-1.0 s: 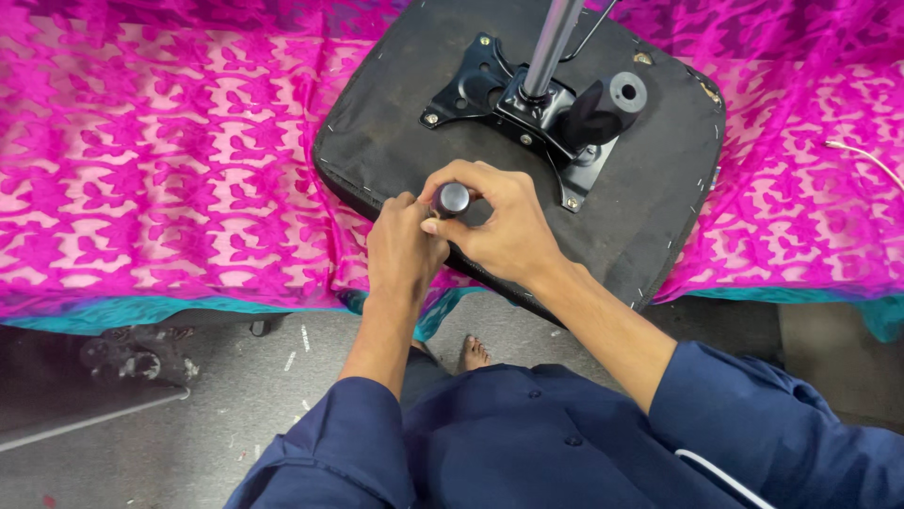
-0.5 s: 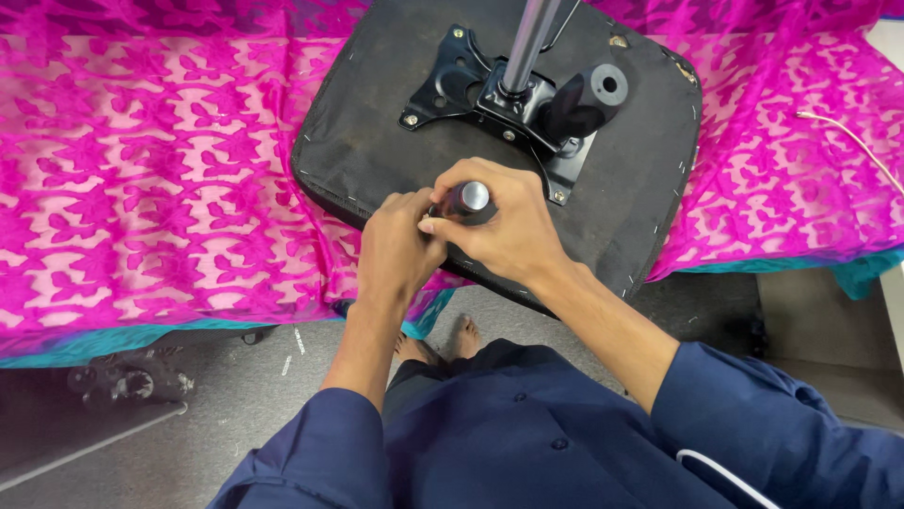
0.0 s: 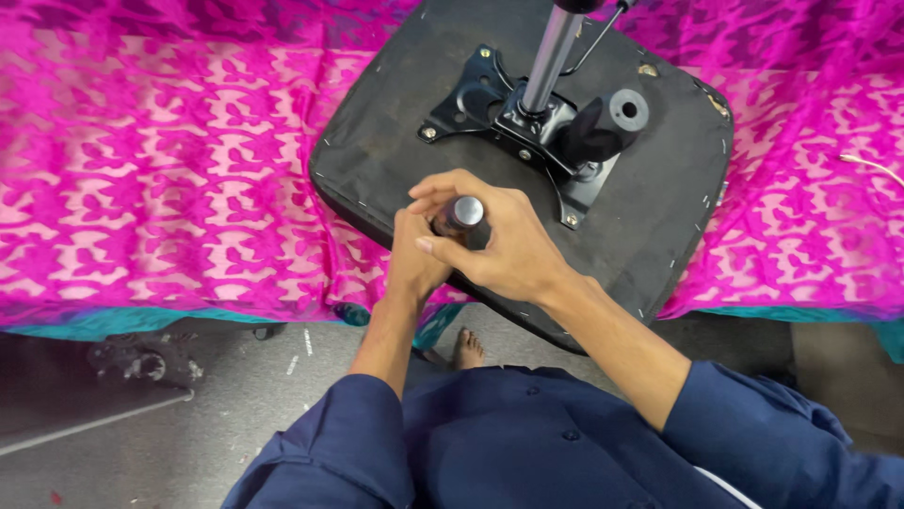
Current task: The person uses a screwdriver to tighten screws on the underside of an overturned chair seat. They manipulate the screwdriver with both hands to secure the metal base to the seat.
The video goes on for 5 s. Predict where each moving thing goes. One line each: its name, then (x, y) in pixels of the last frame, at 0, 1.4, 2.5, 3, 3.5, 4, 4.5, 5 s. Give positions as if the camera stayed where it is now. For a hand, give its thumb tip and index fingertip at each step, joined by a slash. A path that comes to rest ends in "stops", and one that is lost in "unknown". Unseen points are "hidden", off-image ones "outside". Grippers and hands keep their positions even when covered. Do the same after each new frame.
black and red screwdriver with silver cap: (460, 216) (453, 192) (452, 188) (466, 188) (467, 188) (452, 189) (451, 188) (512, 187)
left hand: (462, 225)/(464, 214) (429, 226)/(422, 192) (451, 242)/(415, 195) (461, 278)/(425, 220) (449, 301)/(421, 227) (469, 280)/(428, 207) (471, 275)/(427, 206) (473, 276)/(417, 192)
right hand: (424, 244)/(418, 192) (420, 223)/(437, 185) (412, 205)/(417, 181) (425, 197)/(430, 176) (427, 197)/(434, 173) (423, 205)/(421, 169) (414, 217)/(430, 182) (467, 178)/(486, 185)

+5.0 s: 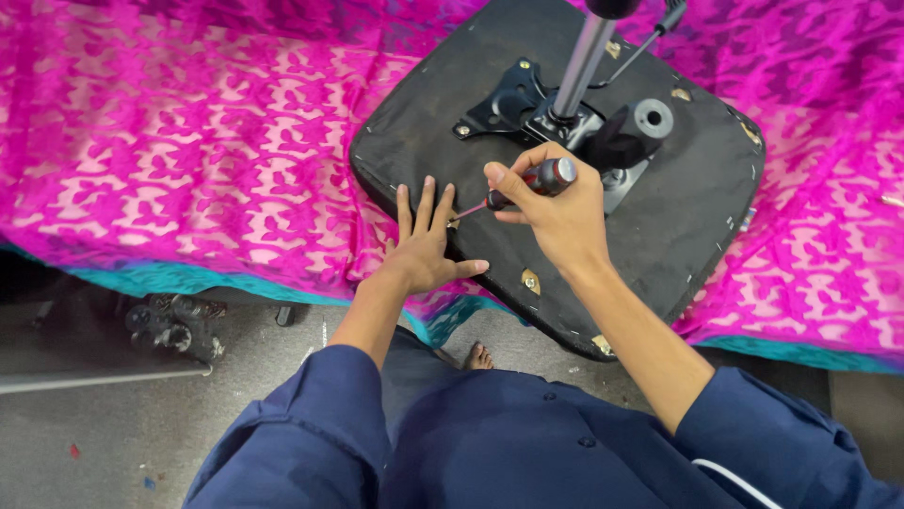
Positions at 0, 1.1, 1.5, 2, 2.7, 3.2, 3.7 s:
black and red screwdriver with silver cap: (534, 182) (768, 228) (734, 208) (734, 196) (689, 164) (668, 182) (695, 175)
left hand: (486, 273)/(445, 187) (540, 240)/(542, 195) (534, 243)/(528, 202) (533, 241)/(527, 201) (531, 240)/(524, 201) (523, 244)/(526, 215) (483, 202)/(486, 185)
right hand: (492, 168)/(509, 178) (735, 197)/(760, 209) (704, 179)/(726, 192) (694, 173)/(726, 181) (670, 152)/(673, 147) (635, 160)/(650, 171) (660, 145)/(688, 157)

